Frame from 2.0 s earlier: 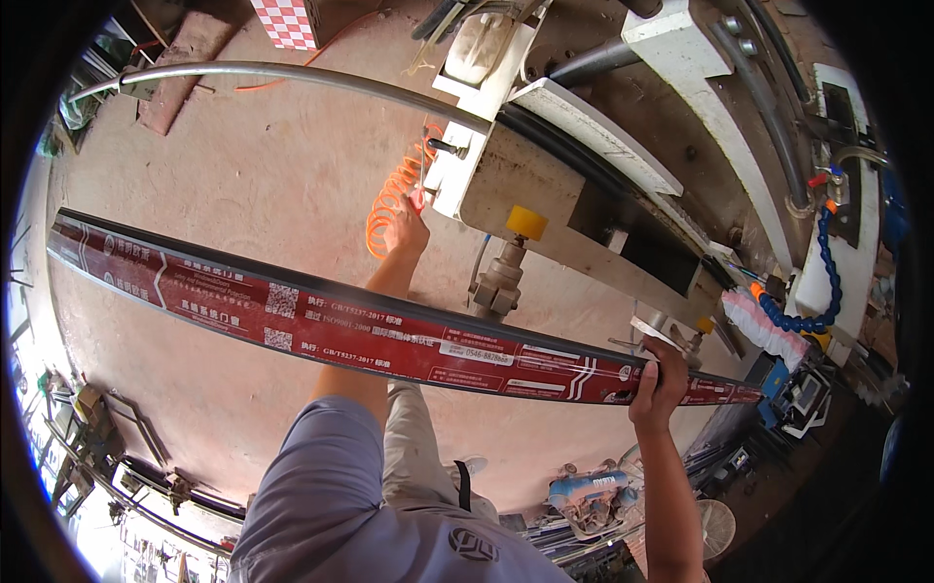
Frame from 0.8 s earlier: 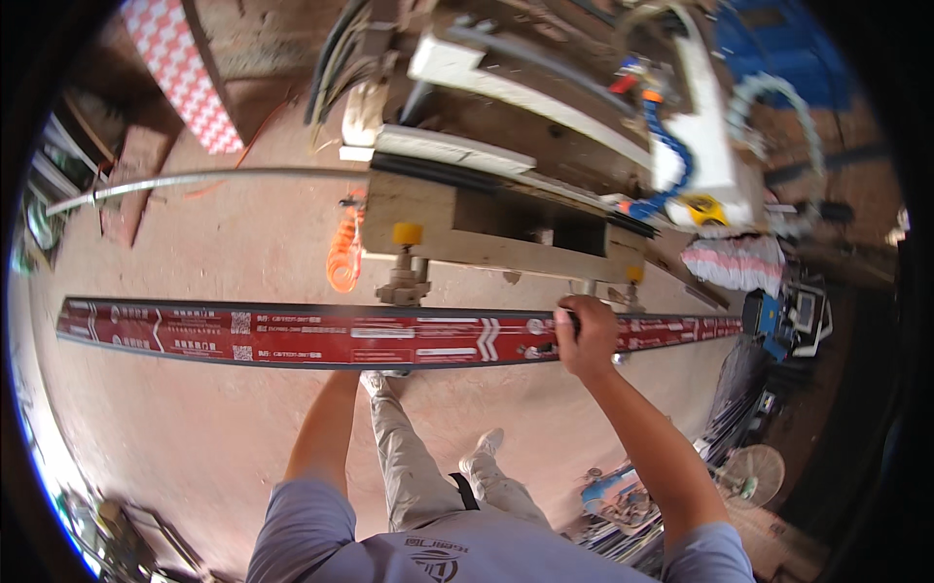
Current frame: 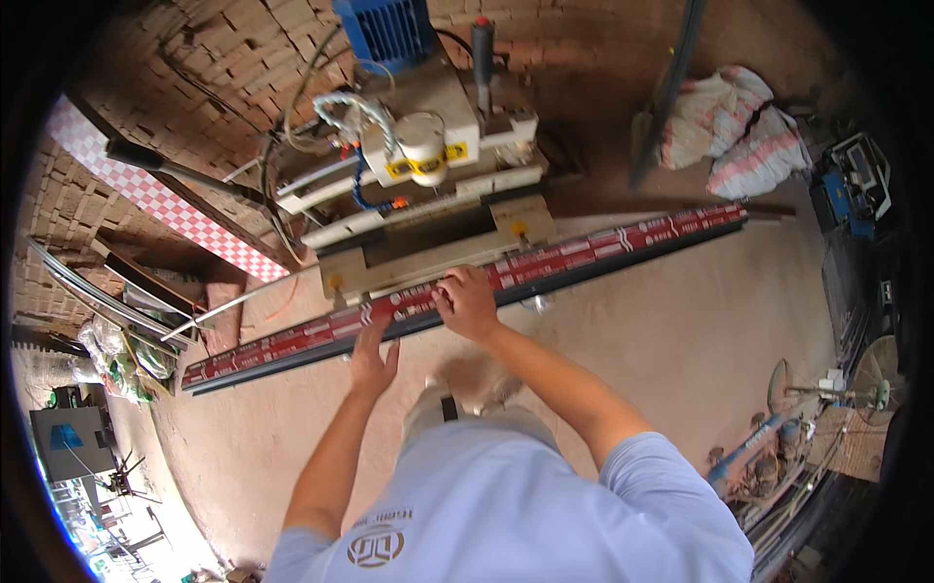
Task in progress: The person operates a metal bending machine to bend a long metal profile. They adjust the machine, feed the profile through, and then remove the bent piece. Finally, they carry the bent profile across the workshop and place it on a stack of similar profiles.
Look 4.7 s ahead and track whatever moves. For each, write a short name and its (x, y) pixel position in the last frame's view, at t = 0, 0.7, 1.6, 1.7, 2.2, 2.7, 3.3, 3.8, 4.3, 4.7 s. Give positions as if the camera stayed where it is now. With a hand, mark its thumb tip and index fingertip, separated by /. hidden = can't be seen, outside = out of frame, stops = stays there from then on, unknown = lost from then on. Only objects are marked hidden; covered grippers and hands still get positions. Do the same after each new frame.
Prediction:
long dark metal profile with red printed film: (423, 302) (487, 285) (430, 300) (428, 304) (439, 307) (431, 306) (440, 309) (497, 322) (634, 364) (685, 358)
left hand: (398, 344)/(389, 319) (468, 314)/(457, 275) (471, 269)/(464, 293) (467, 266)/(464, 297) (462, 304)/(458, 331) (460, 301)/(455, 327) (452, 318)/(455, 339) (493, 339)/(487, 356) (607, 370)/(597, 396) (690, 344)/(676, 366)
right hand: (441, 297)/(448, 290) (552, 499)/(549, 499) (504, 508)/(507, 504) (508, 509)/(511, 505) (501, 511)/(506, 507) (501, 498)/(503, 495) (507, 480)/(511, 478) (536, 461)/(537, 459) (567, 511)/(566, 511) (640, 479)/(636, 480)

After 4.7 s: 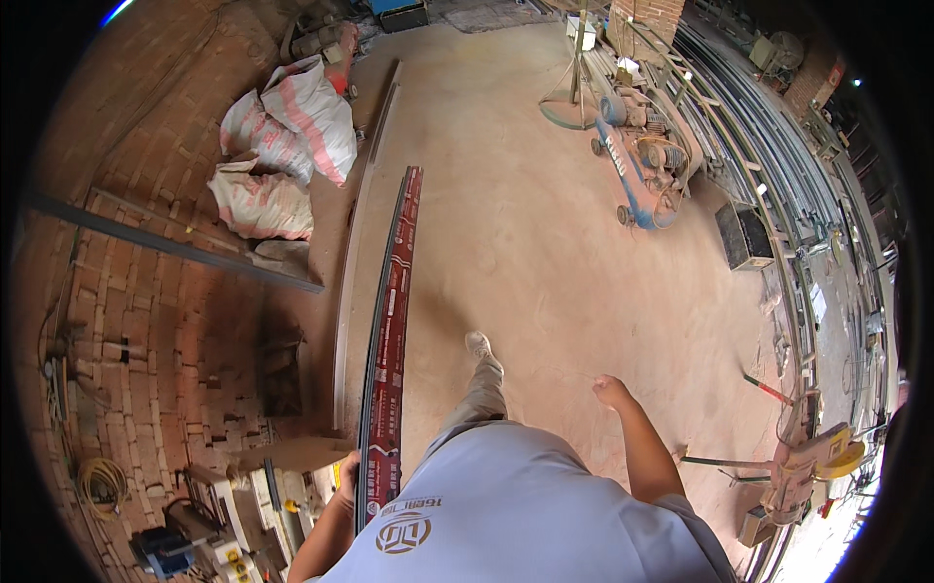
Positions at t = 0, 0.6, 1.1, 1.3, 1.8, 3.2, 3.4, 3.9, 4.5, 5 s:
long dark metal profile with red printed film: (381, 445) (352, 266) (363, 175) (368, 145) (376, 59) outside outside outside outside outside
left hand: (359, 450)/(393, 449) (331, 264)/(348, 260) (343, 169)/(355, 171) (350, 143)/(360, 145) (361, 57)/(369, 61) outside outside outside outside outside
right hand: (594, 388)/(596, 388) (571, 332)/(572, 338) (561, 181)/(566, 189) (549, 123)/(552, 129) (497, 149)/(497, 157) (498, 36)/(503, 42) (517, 9)/(521, 13) (503, 18)/(507, 24) outside/(560, 1) (551, 5)/(554, 10)

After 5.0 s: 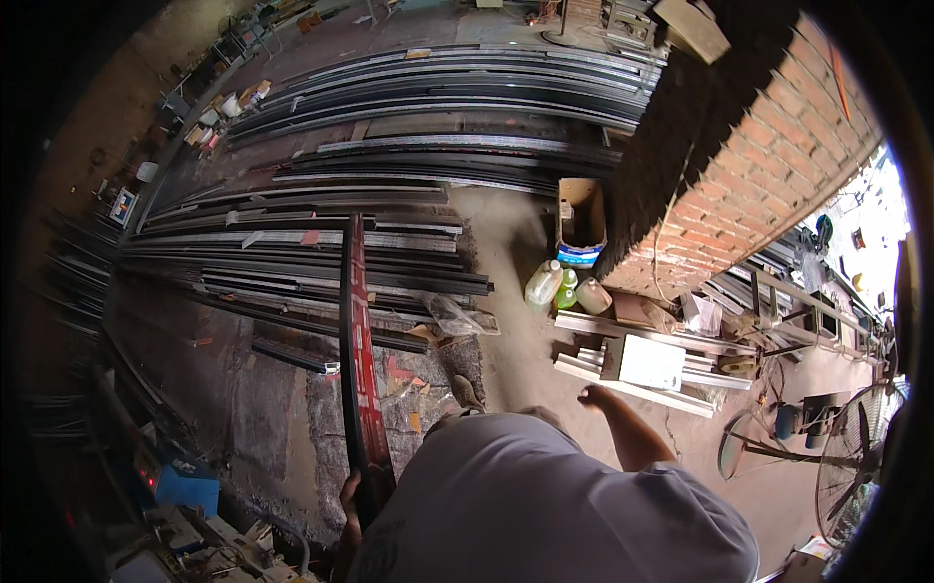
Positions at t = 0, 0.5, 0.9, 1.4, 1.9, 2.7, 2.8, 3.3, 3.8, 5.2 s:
long dark metal profile with red printed film: (369, 459) (355, 326) (394, 222) (402, 126) (379, 81) (366, 46) (362, 50) (315, 55) (278, 78) (202, 134)
left hand: (350, 468)/(365, 471) (336, 331)/(357, 338) (378, 219)/(396, 229) (397, 122)/(410, 129) (375, 77)/(386, 84) (363, 43)/(366, 48) (360, 47)/(361, 54) (314, 53)/(321, 56) (276, 76)/(280, 80) (200, 130)/(201, 138)
right hand: (573, 401)/(579, 396) (548, 362)/(549, 360) (577, 216)/(579, 218) (502, 127)/(504, 130) (496, 85)/(498, 86) (483, 56)/(486, 59) (460, 39)/(462, 41) (421, 51)/(424, 53) (373, 78)/(379, 80) (268, 105)/(271, 107)

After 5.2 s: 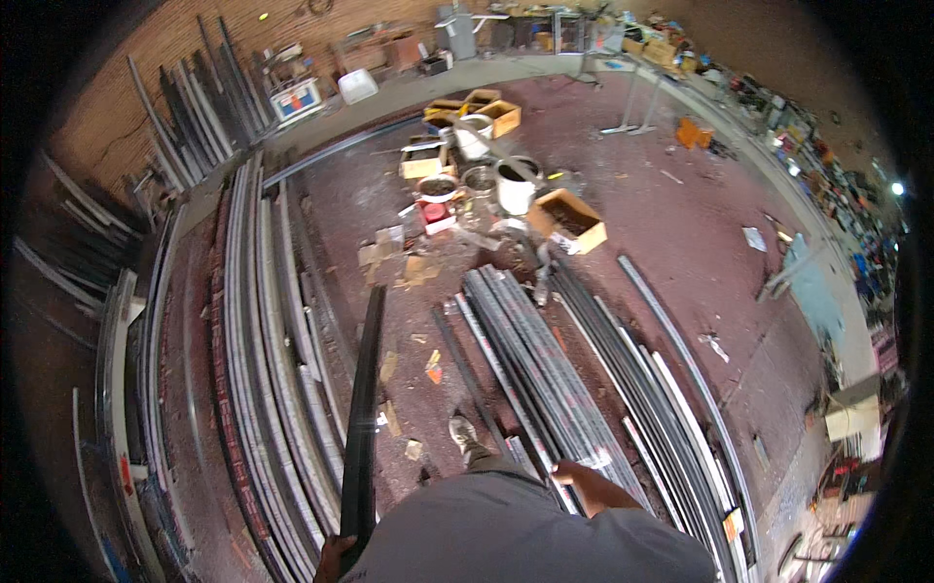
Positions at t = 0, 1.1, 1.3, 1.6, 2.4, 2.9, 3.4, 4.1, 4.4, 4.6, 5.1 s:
long dark metal profile with red printed film: (358, 525) (268, 246) (271, 214) (271, 178) (286, 119) (313, 90) (348, 66) (400, 42) (423, 35) (439, 27) (482, 30)
left hand: (354, 536)/(352, 535) (266, 249)/(256, 257) (271, 218)/(258, 222) (268, 180)/(256, 185) (279, 121)/(274, 120) (306, 90)/(305, 86) (343, 62)/(347, 59) (394, 38)/(400, 35) (418, 30)/(426, 28) (433, 24)/(442, 23) (476, 24)/(486, 25)
right hand: (552, 478)/(553, 478) (433, 265)/(437, 267) (399, 230)/(404, 233) (344, 172)/(345, 173) (311, 113)/(310, 119) (339, 90)/(338, 94) (370, 73)/(370, 73) (408, 52)/(408, 52) (431, 44)/(431, 44) (441, 34)/(443, 34) (478, 36)/(480, 36)

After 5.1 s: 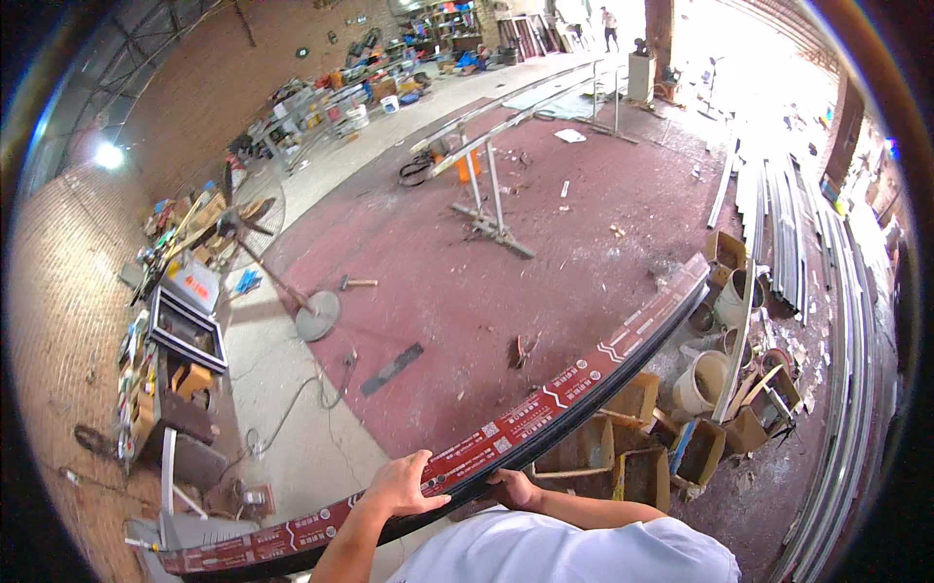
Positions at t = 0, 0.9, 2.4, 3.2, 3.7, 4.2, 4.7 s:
long dark metal profile with red printed film: (455, 469) (449, 242) (558, 119) (583, 83) (602, 78) (605, 65) (604, 63)
metal trestle stand with long top rail: (543, 105) (543, 105) (543, 105) (580, 87) (584, 97) (578, 112) (594, 113)
left hand: (447, 498)/(427, 455) (445, 225)/(448, 200) (521, 94)/(527, 103) (559, 108)/(556, 108) (575, 109)/(567, 112) (581, 113)/(580, 115) (596, 114)/(594, 115)
right hand: (489, 479)/(467, 476) (490, 264)/(487, 259) (590, 120)/(587, 121) (604, 90)/(601, 92) (620, 83)/(617, 87) (628, 74)/(627, 77) (627, 74)/(625, 76)

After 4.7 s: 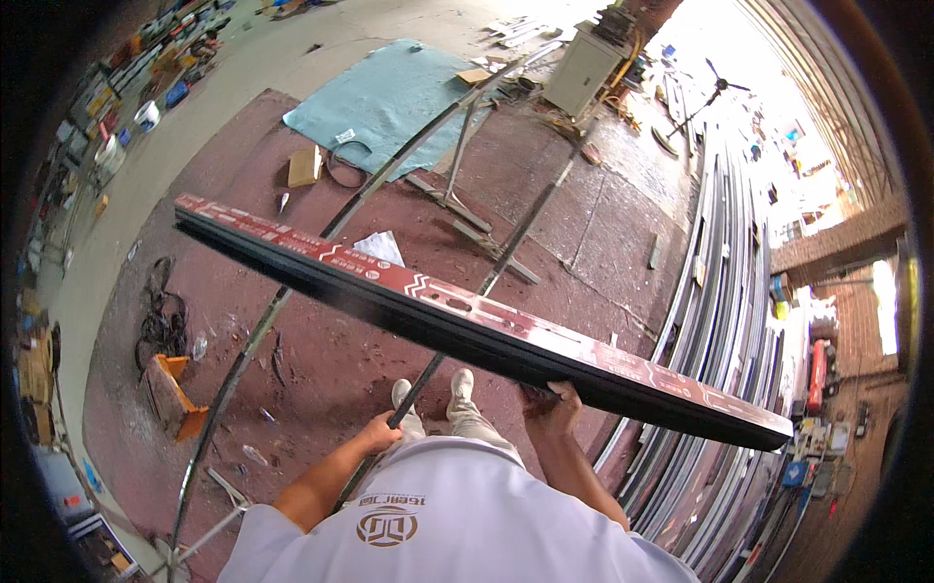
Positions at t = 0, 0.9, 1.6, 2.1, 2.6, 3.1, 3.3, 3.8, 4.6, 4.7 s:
long dark metal profile with red printed film: (482, 328) (470, 246) (449, 228) (263, 219) stops
metal trestle stand with long top rail: (401, 411) (455, 395) (452, 391) (452, 391) (452, 391) (452, 391) (370, 463) (378, 512) outside outside
left hand: (403, 433)/(400, 429) (440, 441)/(433, 431) (403, 483)/(385, 488) (400, 490)/(366, 494) (413, 567)/(397, 574) (468, 560)/(463, 560) (488, 571)/(485, 572) outside outside outside
right hand: (557, 382)/(547, 364) (504, 261)/(494, 258) (504, 239)/(480, 246) (462, 378)/(443, 389) (391, 504)/(381, 492) (331, 556)/(308, 540) (324, 573)/(311, 563) (343, 577)/(337, 575) outside outside

